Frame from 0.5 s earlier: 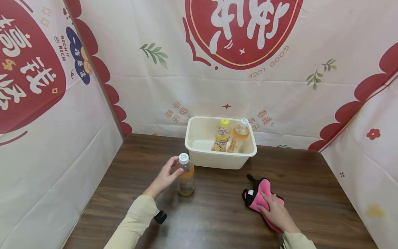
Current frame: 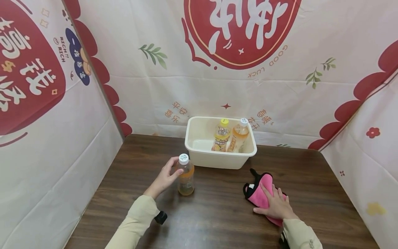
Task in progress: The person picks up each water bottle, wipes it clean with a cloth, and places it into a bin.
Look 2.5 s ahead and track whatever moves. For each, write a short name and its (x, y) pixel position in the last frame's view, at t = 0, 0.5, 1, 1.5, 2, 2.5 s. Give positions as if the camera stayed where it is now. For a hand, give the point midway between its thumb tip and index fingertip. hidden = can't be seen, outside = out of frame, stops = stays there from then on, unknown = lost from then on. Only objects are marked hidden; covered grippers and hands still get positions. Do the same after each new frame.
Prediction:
white-capped bottle of amber drink: (185, 176) (185, 176) (185, 176) (187, 167) (195, 121) (201, 133)
left hand: (189, 164) (189, 164) (189, 164) (191, 152) (197, 107) (207, 119)
right hand: (264, 196) (268, 161) (258, 155) stops

